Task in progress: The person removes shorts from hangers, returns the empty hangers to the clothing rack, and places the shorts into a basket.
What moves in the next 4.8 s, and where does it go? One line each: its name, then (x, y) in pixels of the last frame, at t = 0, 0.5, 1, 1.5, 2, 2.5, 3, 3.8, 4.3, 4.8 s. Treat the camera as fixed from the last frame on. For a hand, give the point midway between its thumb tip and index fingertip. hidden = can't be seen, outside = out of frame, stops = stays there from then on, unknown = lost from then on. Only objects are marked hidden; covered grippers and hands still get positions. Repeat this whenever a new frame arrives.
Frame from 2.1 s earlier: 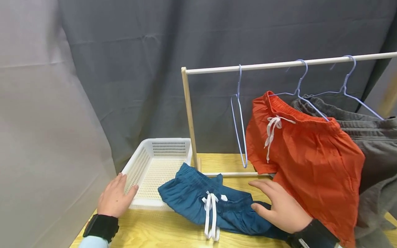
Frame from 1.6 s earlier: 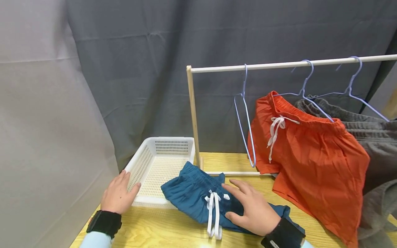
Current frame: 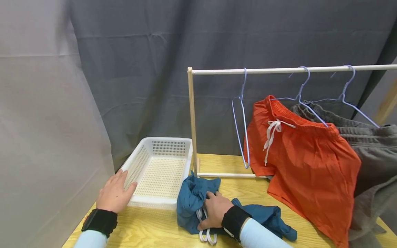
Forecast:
teal shorts with white drawstring: (205, 207) (203, 207) (204, 206) (204, 203) (201, 191) (193, 185) (188, 171) (174, 147) (161, 136) (148, 141)
right hand: (207, 213) (211, 210) (214, 204) (216, 193) (212, 174) (203, 161) (199, 144) (184, 120) (171, 108) (161, 112)

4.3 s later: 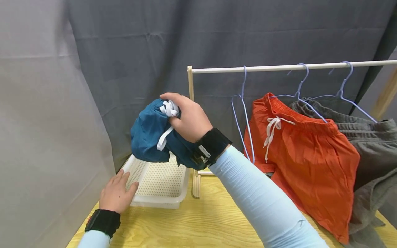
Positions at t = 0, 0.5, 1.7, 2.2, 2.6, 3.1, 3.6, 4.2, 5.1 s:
teal shorts with white drawstring: (163, 135) (149, 141) (154, 165) (157, 175) (159, 184) (162, 182) (158, 182) (157, 182) (166, 181)
right hand: (173, 107) (162, 111) (165, 138) (169, 151) (168, 163) (184, 164) (180, 172) (175, 184) (184, 181)

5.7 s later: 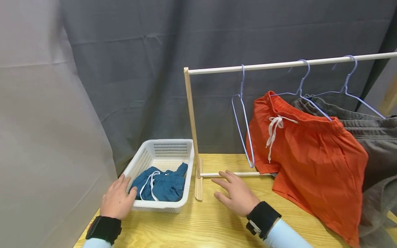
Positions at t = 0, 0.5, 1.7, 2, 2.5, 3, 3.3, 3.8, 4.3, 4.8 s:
left hand: (140, 180) (140, 180) (154, 167) (171, 154) (192, 136) (197, 122) (200, 120) stops
right hand: (219, 184) (246, 187) (273, 193) (276, 194) (277, 195) (280, 197) (281, 196) (280, 196) (276, 196) (278, 192)

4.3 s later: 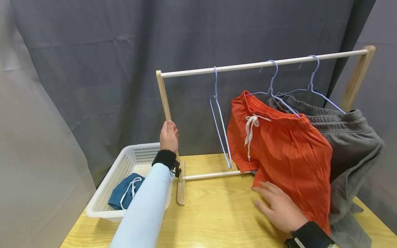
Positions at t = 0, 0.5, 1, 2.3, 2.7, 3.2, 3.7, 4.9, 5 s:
orange-red shorts with white drawstring: (282, 152) (282, 152) (282, 152) (282, 152) (278, 152) (275, 153) (275, 150) (279, 160) (278, 164)
light purple wire hanger: (271, 93) (271, 93) (271, 93) (271, 93) (270, 94) (267, 94) (272, 93) (266, 111) (262, 115)
right hand: (255, 192) (256, 189) (269, 174) (296, 127) (292, 125) (295, 125) (306, 121) (306, 135) (302, 137)

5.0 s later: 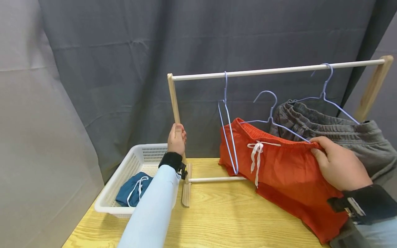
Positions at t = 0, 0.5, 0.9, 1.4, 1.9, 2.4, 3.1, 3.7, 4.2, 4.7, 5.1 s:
orange-red shorts with white drawstring: (285, 171) (276, 178) (267, 182) (259, 191) (253, 197) (251, 198) (251, 198) (251, 198) (251, 199) (251, 200) (252, 203)
light purple wire hanger: (271, 121) (257, 140) (254, 151) (248, 165) (242, 174) (242, 176) (244, 175) (245, 174) (246, 171) stops
left hand: (188, 126) (188, 126) (188, 127) (188, 127) (189, 127) (190, 126) (187, 133) (188, 144) (195, 165) (210, 176) (216, 178)
right hand: (312, 145) (303, 155) (299, 162) (292, 173) (286, 181) stops

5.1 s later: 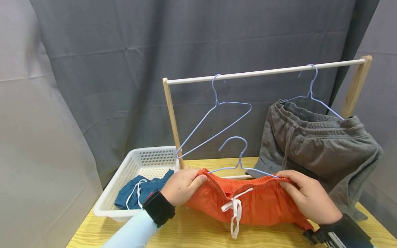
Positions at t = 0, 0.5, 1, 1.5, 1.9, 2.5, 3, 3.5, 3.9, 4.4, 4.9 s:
orange-red shorts with white drawstring: (247, 200) (247, 205) (244, 206) (244, 207) (242, 208) (236, 205) (235, 204) (235, 207) (235, 209) (232, 216) (230, 218)
light purple wire hanger: (240, 167) (235, 171) (228, 174) (227, 174) (222, 170) (212, 164) (208, 160) (211, 164) (211, 166) (214, 170) (214, 170)
left hand: (211, 177) (217, 180) (221, 180) (220, 180) (215, 177) (211, 172) (209, 169) (211, 173) (210, 175) stops
right hand: (280, 178) (274, 181) (269, 183) (270, 184) (278, 183) (282, 179) (280, 182) (281, 183) (280, 184) (276, 189) (275, 190)

